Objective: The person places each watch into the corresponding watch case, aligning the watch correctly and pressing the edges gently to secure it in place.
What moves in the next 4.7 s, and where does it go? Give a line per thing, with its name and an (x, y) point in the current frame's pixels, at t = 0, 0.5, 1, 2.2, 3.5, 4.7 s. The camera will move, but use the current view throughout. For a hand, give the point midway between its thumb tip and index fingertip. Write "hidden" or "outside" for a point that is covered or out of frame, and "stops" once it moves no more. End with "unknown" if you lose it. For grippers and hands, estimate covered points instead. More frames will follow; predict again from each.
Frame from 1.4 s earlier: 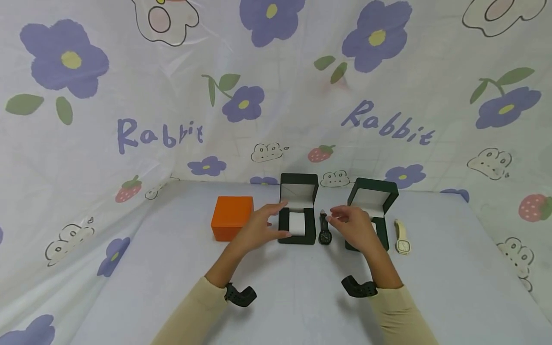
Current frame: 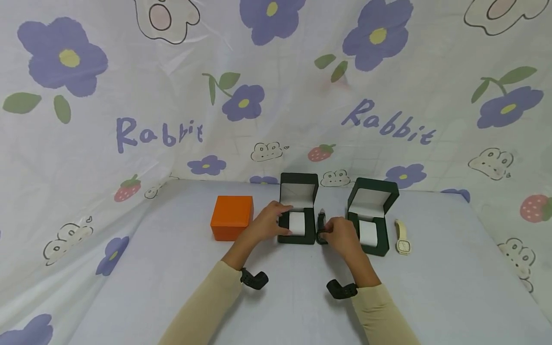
black wristwatch: (322, 235) (322, 230) (322, 224) (320, 220) (313, 219) (303, 215)
right hand: (324, 229) (323, 223) (324, 215) (322, 213) (316, 210) (309, 215)

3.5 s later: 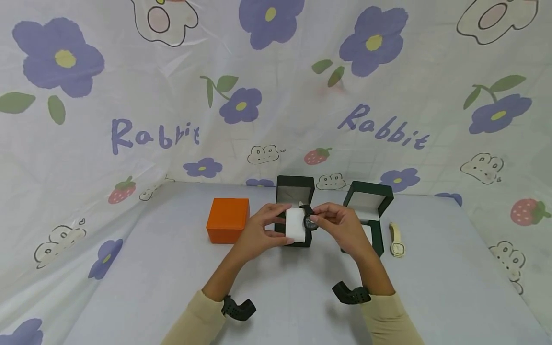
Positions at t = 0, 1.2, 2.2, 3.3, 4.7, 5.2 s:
black wristwatch: (310, 221) (300, 218) (301, 213) (301, 213) (302, 219) (301, 219)
right hand: (312, 212) (305, 217) (306, 215) (305, 217) (301, 218) (300, 219)

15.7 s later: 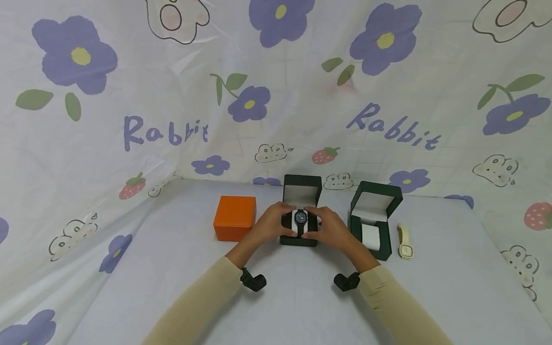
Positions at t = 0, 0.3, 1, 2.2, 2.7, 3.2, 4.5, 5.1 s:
right hand: (305, 217) (305, 217) (306, 217) (316, 171) (308, 177) (308, 180) (308, 190) (307, 195)

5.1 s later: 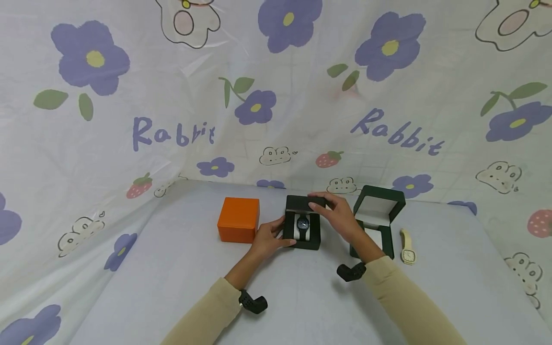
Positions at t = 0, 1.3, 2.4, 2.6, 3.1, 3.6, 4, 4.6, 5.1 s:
right hand: (311, 197) (310, 209) (308, 219) (308, 221) (308, 224) (308, 225) (308, 225) (323, 217) (348, 220)

